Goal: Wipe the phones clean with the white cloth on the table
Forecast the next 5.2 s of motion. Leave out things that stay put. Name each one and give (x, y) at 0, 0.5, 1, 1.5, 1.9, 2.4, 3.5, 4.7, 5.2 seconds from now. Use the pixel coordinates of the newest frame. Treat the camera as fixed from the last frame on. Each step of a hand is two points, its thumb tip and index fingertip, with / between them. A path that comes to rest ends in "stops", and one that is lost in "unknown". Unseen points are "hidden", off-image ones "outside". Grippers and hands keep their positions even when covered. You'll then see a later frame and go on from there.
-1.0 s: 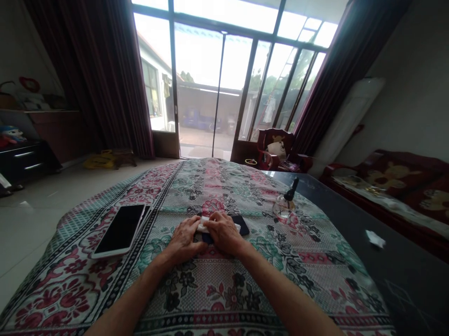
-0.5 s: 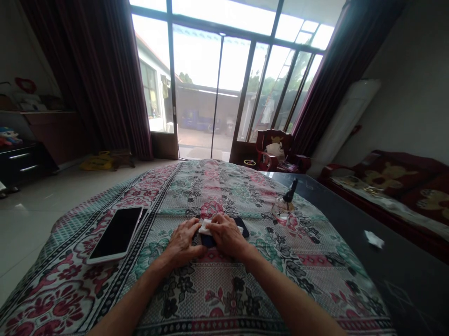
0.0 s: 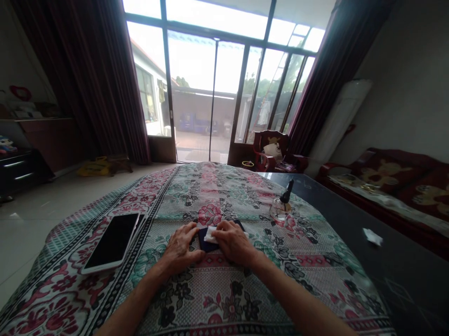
white wiping cloth: (212, 234) (216, 247) (223, 227) (230, 223) (210, 231) (232, 222) (211, 241) (237, 218) (233, 224)
left hand: (200, 251)/(201, 230) (202, 251)/(202, 228) (204, 250)/(202, 230) (203, 250)/(202, 230) (203, 252)/(200, 233) (206, 253)/(200, 234) (203, 258)/(204, 238) (213, 260)/(208, 237) (201, 257)/(206, 233)
right hand: (216, 238)/(210, 238) (223, 251)/(216, 250) (229, 232)/(223, 230) (234, 230)/(228, 227) (214, 243)/(210, 237) (235, 227)/(231, 225) (217, 245)/(213, 246) (242, 223)/(237, 221) (238, 229)/(236, 227)

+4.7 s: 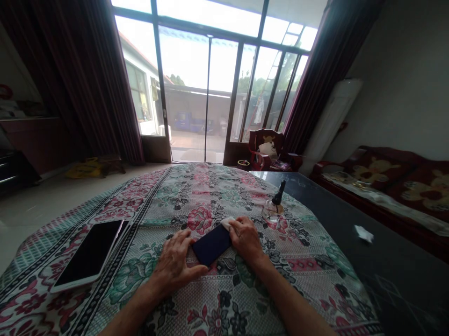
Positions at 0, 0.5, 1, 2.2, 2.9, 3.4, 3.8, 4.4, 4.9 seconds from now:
white wiping cloth: (227, 222) (223, 228) (221, 233) (194, 256) (201, 255) (227, 244) (222, 248) (226, 240) (208, 242)
left hand: (201, 268)/(196, 243) (189, 265)/(195, 239) (186, 264)/(192, 235) (188, 265)/(192, 235) (195, 263)/(194, 235) (193, 264)/(195, 237) (193, 264)/(194, 237) (187, 254)/(190, 229) (186, 254)/(188, 232)
right hand: (232, 227)/(228, 225) (228, 234)/(226, 232) (225, 235)/(221, 236) (197, 264)/(192, 265) (206, 260)/(199, 260) (232, 245)/(224, 247) (227, 249)/(221, 252) (230, 239)/(226, 239) (209, 242)/(206, 246)

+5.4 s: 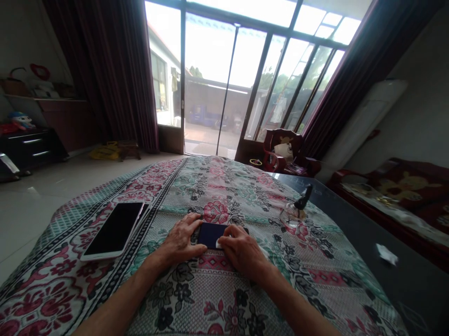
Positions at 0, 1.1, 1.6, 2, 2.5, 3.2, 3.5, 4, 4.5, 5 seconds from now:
white wiping cloth: (220, 243) (205, 222) (201, 229) (202, 229) (209, 245) (243, 245) (251, 239) (243, 247) (242, 237) (239, 246)
left hand: (202, 246)/(205, 224) (202, 248)/(206, 224) (199, 251)/(205, 224) (200, 249)/(205, 222) (201, 252)/(206, 223) (202, 248)/(205, 223) (204, 246)/(205, 223) (199, 234)/(203, 223) (204, 239)/(202, 220) (205, 240)/(201, 220)
right hand: (223, 242)/(220, 247) (208, 223)/(206, 228) (204, 229)/(202, 233) (204, 232)/(203, 237) (211, 248)/(209, 251) (246, 247)/(240, 249) (253, 242)/(248, 243) (247, 248)/(242, 248) (245, 238)/(241, 241) (243, 248)/(239, 251)

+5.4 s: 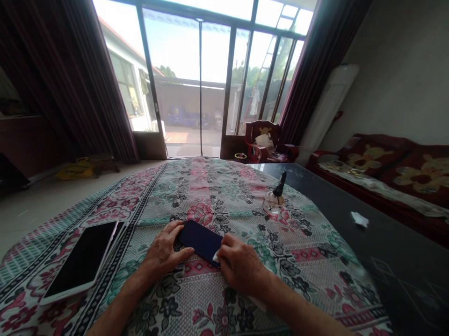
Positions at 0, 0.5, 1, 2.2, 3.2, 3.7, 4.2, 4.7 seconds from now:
white wiping cloth: (217, 257) (213, 254) (216, 238) (203, 240) (197, 226) (198, 229) (190, 223) (207, 250)
right hand: (222, 259)/(221, 264) (217, 254)/(218, 261) (217, 239)/(218, 245) (206, 238)/(207, 242) (198, 226)/(198, 230) (198, 228)/(198, 231) (190, 223)/(192, 227) (180, 236)/(176, 235)

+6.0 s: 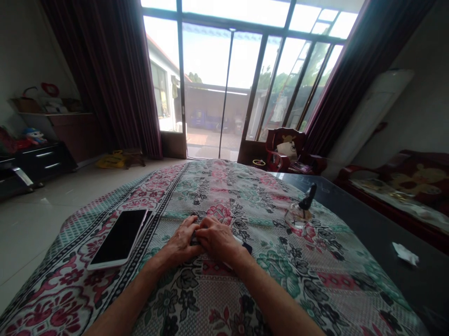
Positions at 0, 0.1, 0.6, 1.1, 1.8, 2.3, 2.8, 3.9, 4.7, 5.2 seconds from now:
white wiping cloth: (226, 247) (227, 248) (211, 248) (216, 255) (244, 273) (254, 269) (256, 267) (249, 278) (245, 274) (226, 283)
left hand: (202, 247)/(204, 230) (203, 247)/(204, 231) (200, 251)/(207, 228) (202, 248)/(208, 229) (205, 241)/(209, 229) (205, 241)/(209, 229) (205, 234)/(202, 232) (213, 285)/(212, 230) (217, 288)/(214, 236) (217, 290)/(216, 236)
right hand: (198, 239)/(198, 242) (199, 241)/(200, 244) (212, 249)/(211, 253) (219, 257)/(220, 262) (248, 275)/(244, 280) (258, 269)/(252, 273) (258, 266)/(253, 270) (252, 278)/(248, 283) (250, 276)/(243, 275) (229, 285)/(228, 289)

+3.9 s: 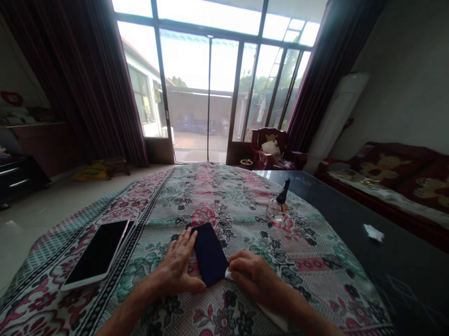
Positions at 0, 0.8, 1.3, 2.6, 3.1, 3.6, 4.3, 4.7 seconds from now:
dark blue smartphone: (210, 253) (212, 254) (214, 253) (215, 252) (214, 251) (205, 241) stops
white wiping cloth: (230, 273) (226, 270) (209, 281) (207, 273) (209, 255) (201, 241) (202, 225) (203, 234)
left hand: (199, 285)/(197, 232) (203, 288)/(199, 238) (203, 290)/(201, 238) (201, 285)/(203, 238) (203, 282)/(204, 237) (194, 271)/(195, 230) (198, 272)/(196, 228) (198, 273)/(197, 228)
right hand: (233, 273)/(229, 278) (231, 270)/(225, 271) (212, 282)/(211, 286) (209, 274)/(208, 280) (212, 257)/(207, 258) (204, 243)/(201, 244) (204, 225)/(201, 229) (203, 232)/(202, 238)

